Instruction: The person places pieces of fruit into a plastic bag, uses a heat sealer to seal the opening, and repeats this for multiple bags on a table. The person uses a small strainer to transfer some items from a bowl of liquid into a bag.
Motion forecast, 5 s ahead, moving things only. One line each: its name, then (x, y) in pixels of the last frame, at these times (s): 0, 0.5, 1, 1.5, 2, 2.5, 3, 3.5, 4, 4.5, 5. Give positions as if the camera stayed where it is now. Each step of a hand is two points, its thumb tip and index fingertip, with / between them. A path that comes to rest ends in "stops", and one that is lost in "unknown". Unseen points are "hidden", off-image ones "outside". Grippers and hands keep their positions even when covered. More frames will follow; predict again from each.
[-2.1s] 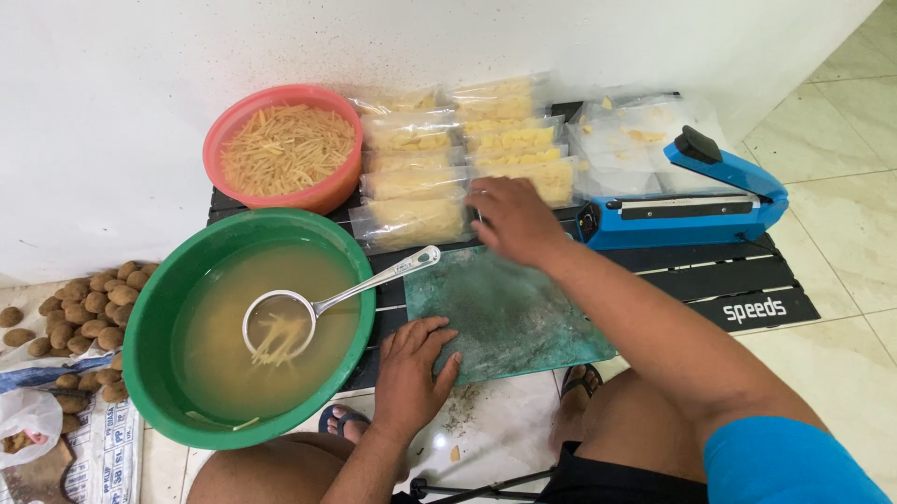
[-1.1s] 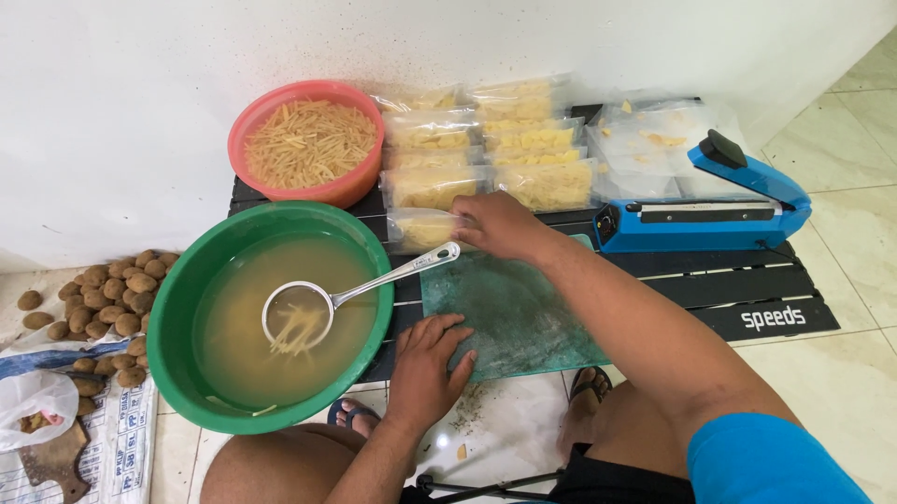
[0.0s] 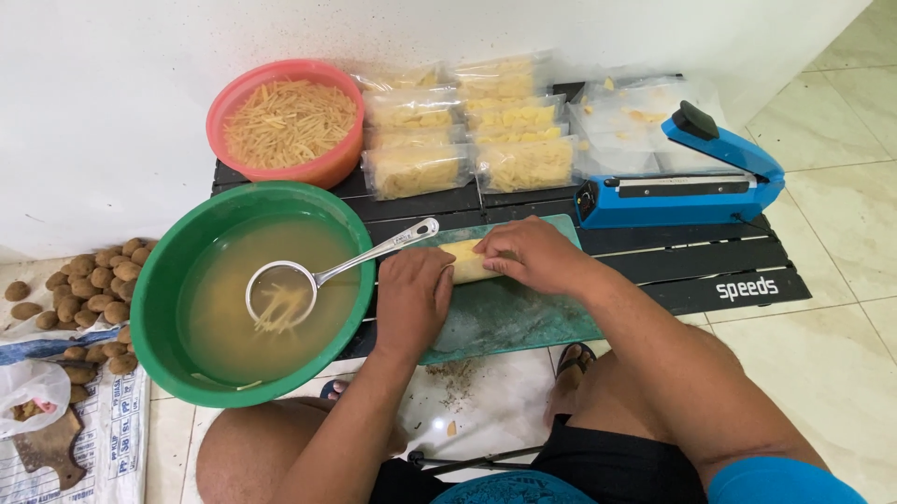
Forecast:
clear bag filled with yellow strips: (465, 260) (490, 264) (492, 253) (481, 252) (465, 233) (417, 206) (410, 201) (406, 203) (410, 206) (411, 195) (413, 195)
left hand: (453, 266)/(455, 259) (479, 283)/(479, 247) (481, 268)/(473, 239) (478, 276)/(475, 235) (464, 264)/(451, 208) (466, 325)/(440, 274) (463, 323)/(439, 278) (461, 323)/(439, 279) (462, 306)/(445, 266) stops
right hand: (481, 264)/(498, 267) (482, 247)/(482, 231) (506, 290)/(484, 266) (493, 268)/(482, 235) (477, 246)/(469, 209) (439, 214)/(433, 184) (435, 207)/(412, 167) (419, 225)/(404, 186) (424, 225)/(414, 191) (429, 216)/(408, 178) (430, 223)/(407, 178)

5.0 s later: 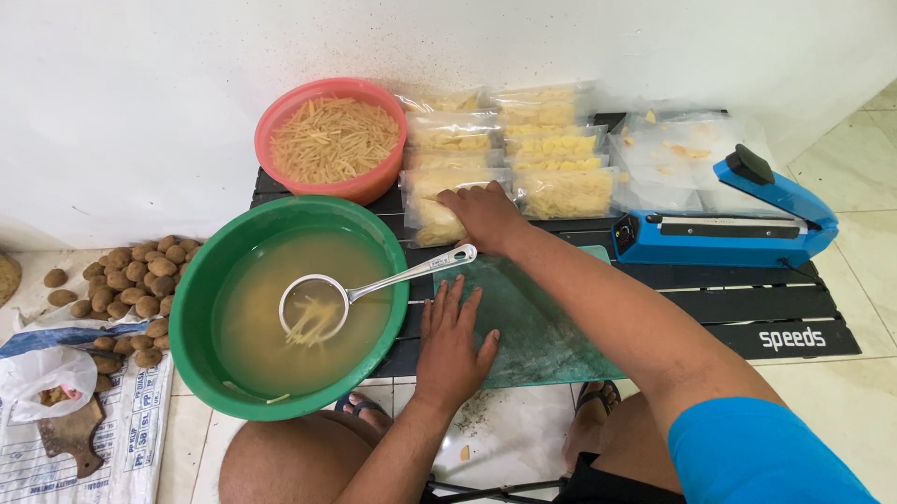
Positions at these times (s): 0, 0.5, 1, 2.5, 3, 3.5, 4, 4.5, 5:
clear plastic bag with small yellow marks: (674, 154) (674, 154) (674, 154) (674, 154) (674, 154) (674, 154) (663, 149) (653, 152) (656, 156)
right hand: (463, 246)/(444, 201) (437, 245)/(435, 197) (444, 248)/(444, 203) (468, 237)/(455, 207) (475, 246)/(460, 206) (647, 195)/(645, 190) (650, 189)/(641, 172) (665, 159)/(664, 143) (663, 177)/(667, 140)

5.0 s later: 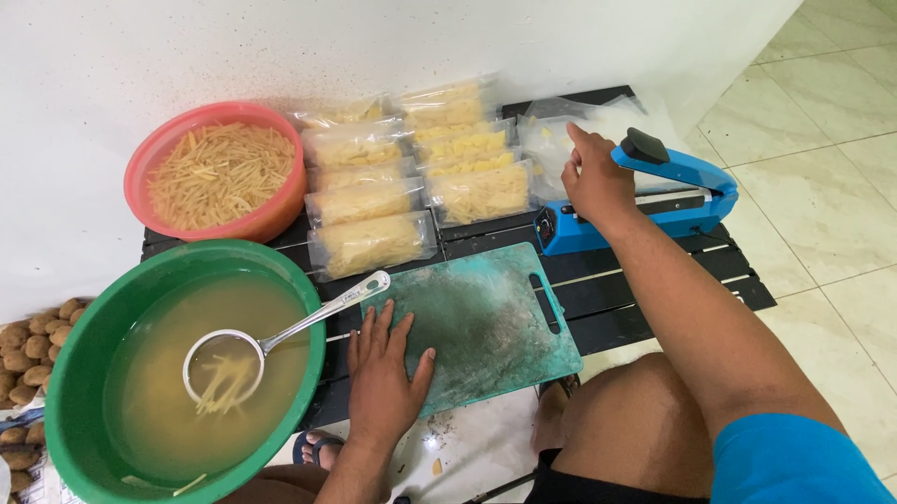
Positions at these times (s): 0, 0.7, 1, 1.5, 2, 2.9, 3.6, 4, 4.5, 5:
clear plastic bag with small yellow marks: (568, 144) (585, 162) (591, 177) (510, 345) (427, 422) (429, 493) outside outside outside outside
left hand: (429, 356)/(407, 319) (429, 356)/(408, 320) (426, 357)/(404, 320) (423, 370)/(435, 337) (397, 388)/(424, 378) (332, 444)/(353, 438) (406, 486)/(397, 484) outside outside/(327, 501) outside/(326, 497)
right hand: (576, 165)/(574, 128) (573, 217)/(580, 212) (609, 234)/(618, 227) (528, 362)/(543, 357) (522, 393)/(483, 376) (503, 391)/(483, 388) (464, 448)/(460, 434) (472, 463)/(474, 491) (428, 492)/outside outside

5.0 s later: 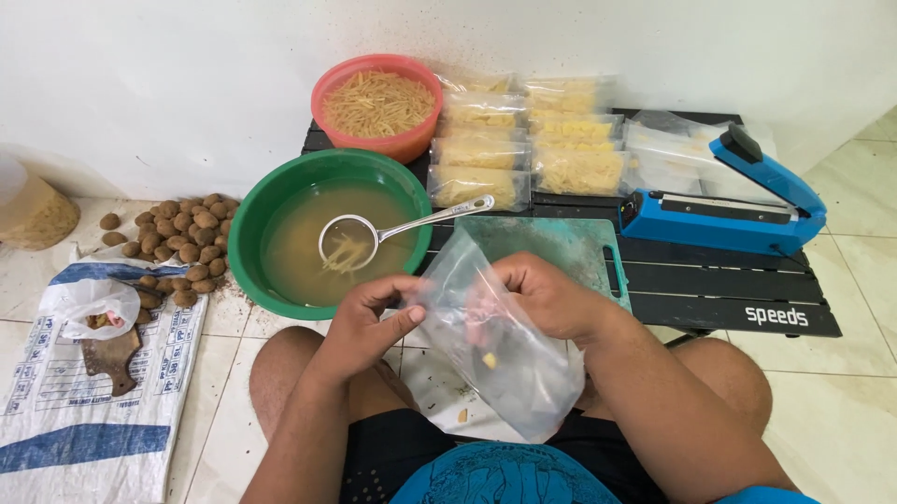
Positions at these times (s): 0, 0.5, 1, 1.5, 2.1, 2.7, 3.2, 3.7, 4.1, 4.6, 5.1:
clear plastic bag with small yellow marks: (493, 336) (438, 295) (446, 295) (497, 272) (438, 271) (375, 244) (356, 233) (347, 227) (340, 226) (335, 218) (313, 197)
left hand: (428, 314)/(435, 292) (404, 280)/(403, 277) (396, 281)/(398, 273) (393, 307)/(397, 287) (384, 289)/(392, 297) (304, 249)/(324, 251) (268, 234)/(289, 239) (279, 219)/(294, 228) (266, 204)/(283, 232) (259, 200)/(288, 202) (217, 179)/(249, 176)
right hand: (474, 305)/(489, 321) (508, 264)/(489, 271) (505, 260)/(508, 270) (524, 201)/(522, 211) (521, 201)/(518, 220) (451, 246)/(464, 258) (464, 247)/(408, 248) (395, 232)/(363, 212) (388, 252)/(379, 238) (396, 258)/(358, 239) (444, 222)/(433, 205)

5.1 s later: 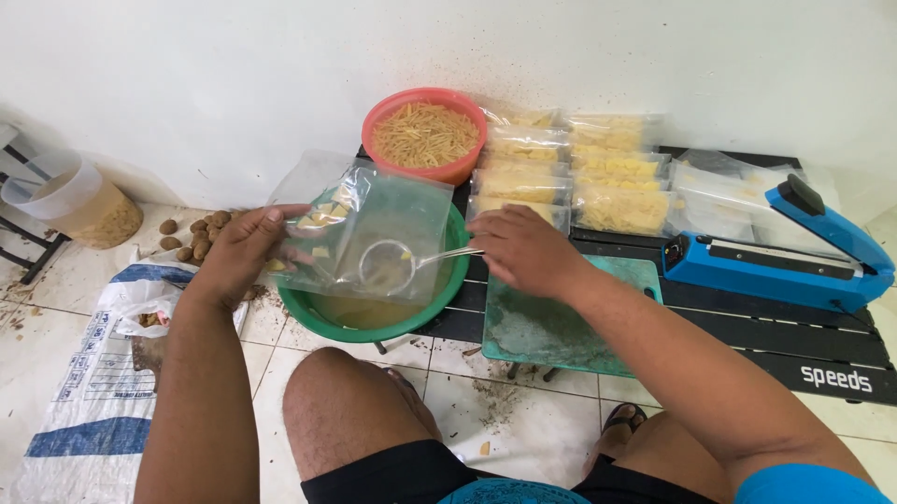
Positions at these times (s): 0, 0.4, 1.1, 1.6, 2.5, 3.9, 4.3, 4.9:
clear plastic bag with small yellow marks: (360, 228) (344, 228) (308, 195) (302, 192) (297, 179) (310, 176) (312, 174) (319, 180)
small metal strainer: (418, 262) (417, 270) (435, 239) (446, 220) (444, 233) (437, 236) (440, 235) (446, 244)
left hand: (276, 209)/(304, 205) (277, 202)/(301, 200) (232, 179)/(260, 176) (229, 177)/(258, 174) (229, 160)/(259, 162) (238, 156)/(267, 158) stops
right hand: (485, 260)/(474, 242) (496, 274)/(501, 270) (525, 282)/(504, 255) (532, 285)/(515, 265) (525, 296)/(507, 281) (525, 294)/(507, 284) (529, 295)/(509, 284) (544, 299)/(524, 291)

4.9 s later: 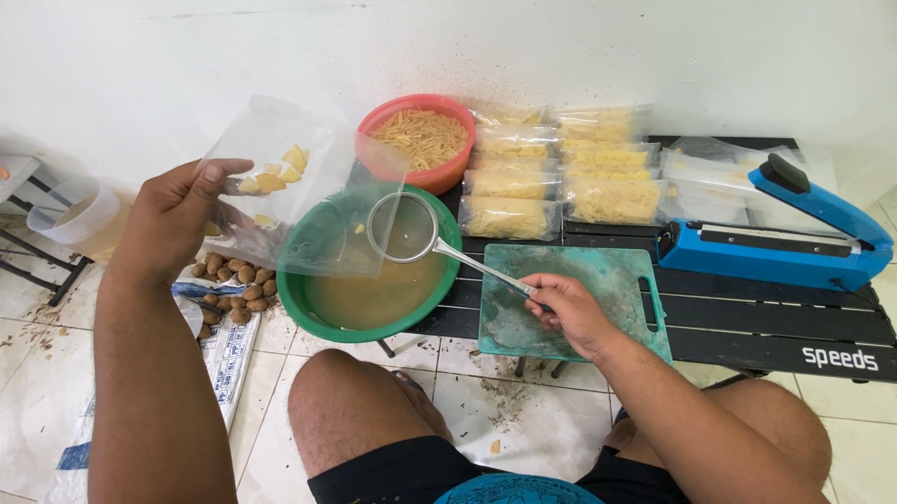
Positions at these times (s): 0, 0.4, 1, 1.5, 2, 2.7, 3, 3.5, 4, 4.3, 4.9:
clear plastic bag with small yellow marks: (301, 188) (304, 192) (282, 176) (285, 177) (292, 179) (300, 191) (310, 200) (312, 184) (308, 194) (319, 210) (316, 218)
small metal strainer: (436, 244) (433, 244) (442, 244) (433, 244) (426, 244) (436, 253) (436, 249) (440, 232) (441, 247) (421, 247) (409, 260)
left hand: (221, 172)/(246, 170) (225, 172)/(247, 176) (205, 157)/(230, 166) (214, 162)/(239, 167) (216, 161)/(240, 166) (209, 166)/(234, 169) (223, 172)/(245, 173) (225, 173)/(249, 171) (226, 177)/(249, 179) (255, 196)/(259, 178) (273, 220)/(271, 195)
right hand: (533, 291)/(514, 284) (529, 294)/(511, 287) (534, 297)/(516, 291) (521, 296)/(504, 291) (516, 297)/(499, 291) (534, 298)/(518, 297) (538, 295)/(520, 289) (539, 304)/(521, 285) (539, 310)/(524, 285) (524, 307)/(503, 284) (521, 313)/(496, 290)

